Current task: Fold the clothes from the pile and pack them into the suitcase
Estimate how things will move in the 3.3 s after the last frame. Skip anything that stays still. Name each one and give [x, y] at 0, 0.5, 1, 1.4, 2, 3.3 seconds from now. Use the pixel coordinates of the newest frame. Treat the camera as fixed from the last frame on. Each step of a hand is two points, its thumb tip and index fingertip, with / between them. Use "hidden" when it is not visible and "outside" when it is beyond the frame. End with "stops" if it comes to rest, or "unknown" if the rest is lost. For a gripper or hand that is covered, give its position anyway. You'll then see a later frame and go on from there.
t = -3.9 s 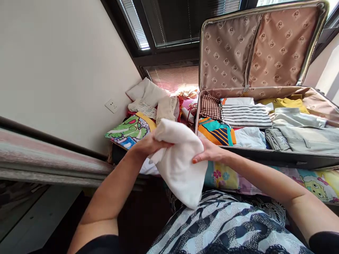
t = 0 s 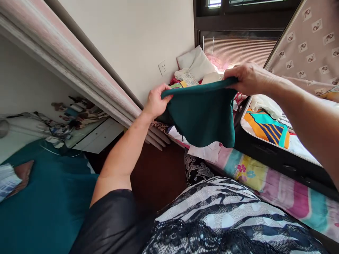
dark green garment: [202, 113] [205, 93] [206, 93] [207, 130] [203, 136] [230, 131]
left hand: [175, 93]/[170, 94] [190, 66]/[185, 68] [195, 59]/[191, 61] [184, 139]/[191, 142] [188, 128]/[192, 128] [224, 98]/[222, 91]
right hand: [223, 85]/[227, 84] [228, 77]/[230, 77] [234, 71]/[228, 72] [230, 144]/[220, 145] [224, 137]/[220, 136] [274, 141]/[258, 127]

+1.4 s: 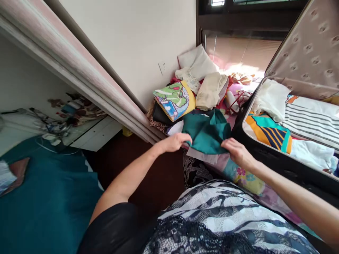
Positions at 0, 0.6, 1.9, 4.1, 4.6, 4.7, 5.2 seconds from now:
dark green garment: [207, 132] [203, 137] [231, 135] hidden hidden hidden outside
white folded garment: [202, 156] [202, 156] [202, 156] [211, 144] [209, 147] [211, 151] [283, 181]
left hand: [183, 141]/[190, 145] [188, 130]/[192, 130] [226, 100]/[224, 93] [201, 138]/[197, 135] [200, 144]/[198, 139] [197, 142]/[197, 139] [250, 158]/[238, 149]
right hand: [231, 148]/[220, 149] [225, 140]/[220, 139] [278, 148]/[261, 132] unknown

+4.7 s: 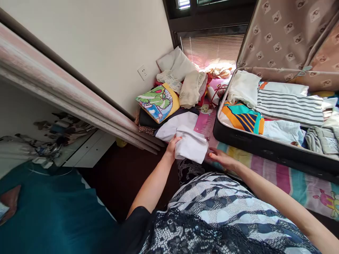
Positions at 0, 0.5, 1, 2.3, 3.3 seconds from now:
white folded garment: [191, 145] [225, 155] [287, 133] [292, 95] [279, 99]
left hand: [181, 139]/[181, 136] [218, 143]/[214, 138] [266, 116]/[270, 104] [282, 117]/[285, 115] [169, 138]/[159, 138]
right hand: [204, 154]/[201, 152] [240, 159]/[232, 148] outside/[318, 113] [300, 97]/[300, 109] [204, 145]/[203, 143]

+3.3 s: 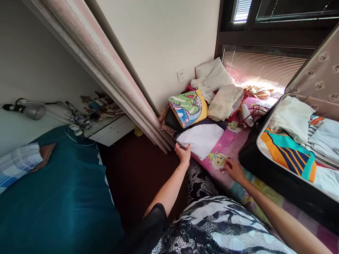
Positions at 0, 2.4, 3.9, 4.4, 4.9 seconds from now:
beige garment: [225, 102] [226, 102] [216, 125] [262, 133] outside
left hand: [189, 145]/[179, 142] [221, 105]/[216, 99] [215, 106]/[216, 106] [256, 124]/[254, 120] outside
right hand: [224, 164]/[222, 162] [233, 177]/[226, 169] [250, 116]/[230, 116] [314, 114]/[317, 103] outside

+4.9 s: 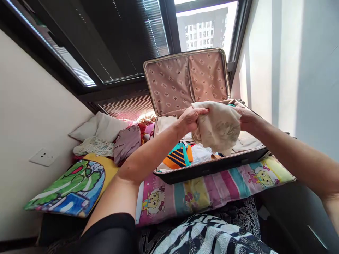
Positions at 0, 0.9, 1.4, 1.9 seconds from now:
beige garment: [218, 126] [235, 111] [228, 113] [217, 114]
right hand: [217, 107]/[218, 103] [236, 98]/[239, 94] [226, 120]/[226, 116] [212, 116]/[214, 114]

